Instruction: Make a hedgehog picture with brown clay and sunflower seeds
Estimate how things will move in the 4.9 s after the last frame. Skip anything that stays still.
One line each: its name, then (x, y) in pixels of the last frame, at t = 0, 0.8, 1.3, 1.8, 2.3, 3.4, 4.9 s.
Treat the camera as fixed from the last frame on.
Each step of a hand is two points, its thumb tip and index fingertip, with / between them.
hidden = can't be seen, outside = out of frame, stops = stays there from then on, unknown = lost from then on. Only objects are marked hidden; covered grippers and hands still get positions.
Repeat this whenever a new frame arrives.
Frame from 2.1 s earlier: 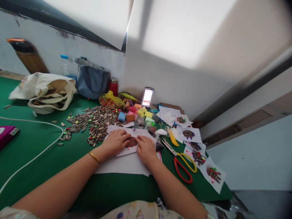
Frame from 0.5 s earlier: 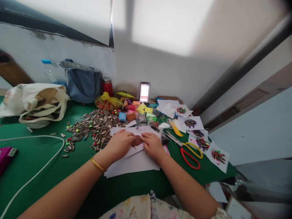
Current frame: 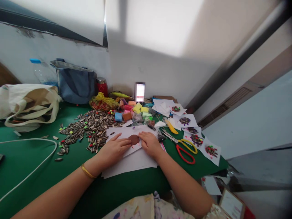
left hand: (124, 149)/(134, 147) (126, 151)/(135, 149) (125, 151)/(135, 148) (126, 150)/(135, 146) (129, 150)/(135, 146) (124, 146)/(129, 143) (124, 153)/(131, 143)
right hand: (143, 141)/(137, 135) (143, 141)/(137, 136) (142, 142)/(137, 137) (141, 142)/(136, 136) (138, 145)/(133, 140) (129, 155)/(127, 143) (144, 137)/(140, 133)

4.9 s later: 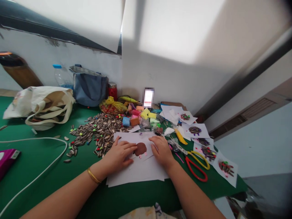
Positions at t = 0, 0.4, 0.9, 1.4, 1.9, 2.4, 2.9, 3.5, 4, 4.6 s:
left hand: (131, 160)/(138, 150) (131, 160)/(140, 149) (131, 160)/(140, 147) (133, 159)/(139, 155) (134, 158)/(141, 157) (135, 159)/(143, 156) (133, 157)/(141, 155) (134, 160)/(141, 158) stops
right hand: (152, 145)/(148, 140) (146, 151)/(141, 145) (144, 152)/(138, 145) (147, 148)/(142, 141) (144, 149)/(142, 140) (144, 148)/(143, 137) (142, 152)/(142, 138) (150, 146)/(146, 139) (152, 149)/(145, 146) (153, 153)/(145, 147)

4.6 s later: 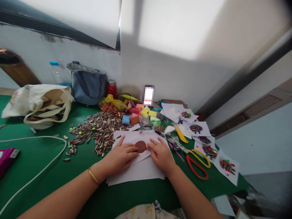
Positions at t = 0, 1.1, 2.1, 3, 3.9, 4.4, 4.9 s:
left hand: (134, 158)/(142, 156) (134, 158)/(142, 156) (132, 156)/(139, 145) (134, 159)/(142, 153) (134, 158)/(142, 150) (132, 159)/(138, 146) (133, 160)/(138, 147)
right hand: (154, 152)/(146, 146) (153, 155)/(146, 146) (149, 151)/(145, 139) (149, 157)/(140, 149) (154, 150)/(149, 140) (154, 150)/(149, 143) (153, 150)/(147, 143)

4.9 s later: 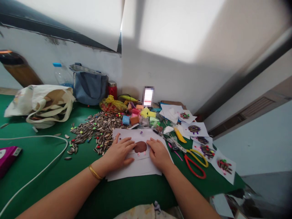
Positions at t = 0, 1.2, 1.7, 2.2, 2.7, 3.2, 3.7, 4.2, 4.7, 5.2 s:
short thin dark drawing tool: hidden (162, 132) (151, 144) (150, 145) (149, 151) (148, 154) (146, 156) (145, 156) (146, 155) (152, 152)
left hand: (132, 159)/(138, 146) (133, 159)/(138, 145) (133, 160)/(138, 145) (133, 160)/(138, 145) (134, 159)/(138, 144) (136, 162)/(140, 146) stops
right hand: (152, 150)/(146, 143) (163, 132)/(163, 134) (152, 145)/(150, 143) (153, 145)/(151, 146) (151, 151)/(148, 151) (150, 155)/(147, 155) (149, 157)/(147, 159) (148, 157)/(147, 160) (148, 157)/(147, 159) (153, 154)/(151, 154)

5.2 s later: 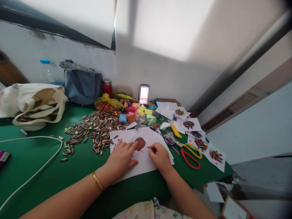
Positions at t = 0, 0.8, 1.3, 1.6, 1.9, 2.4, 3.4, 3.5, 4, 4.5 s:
short thin dark drawing tool: (150, 148) (150, 147) (152, 146) (151, 146) (154, 142) hidden hidden hidden hidden hidden
handful of sunflower seeds: hidden hidden hidden hidden hidden hidden (102, 121) (104, 121) (95, 116) (113, 135)
left hand: (135, 161)/(138, 143) (135, 160)/(138, 143) (135, 160)/(139, 143) (135, 159)/(138, 142) (133, 158)/(137, 141) (130, 157)/(136, 141) (111, 121)/(108, 119) (111, 121)/(109, 122) (100, 108)/(98, 115) (114, 125)/(115, 128)
right hand: (151, 150)/(149, 151) (152, 148)/(150, 150) (152, 148)/(151, 149) (152, 148)/(150, 149) (156, 142)/(153, 143) (149, 142)/(144, 137) stops

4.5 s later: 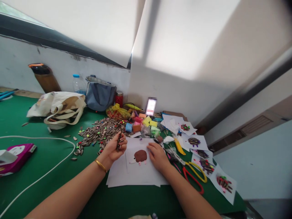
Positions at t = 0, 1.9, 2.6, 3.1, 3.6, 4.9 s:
handful of sunflower seeds: (120, 142) (121, 149) (123, 150) (123, 150) (123, 150) (128, 157)
left hand: (121, 132)/(121, 136) (125, 143)/(124, 143) (127, 143)/(125, 144) (128, 144)/(126, 144) (128, 144)/(127, 144) (135, 148)/(134, 151)

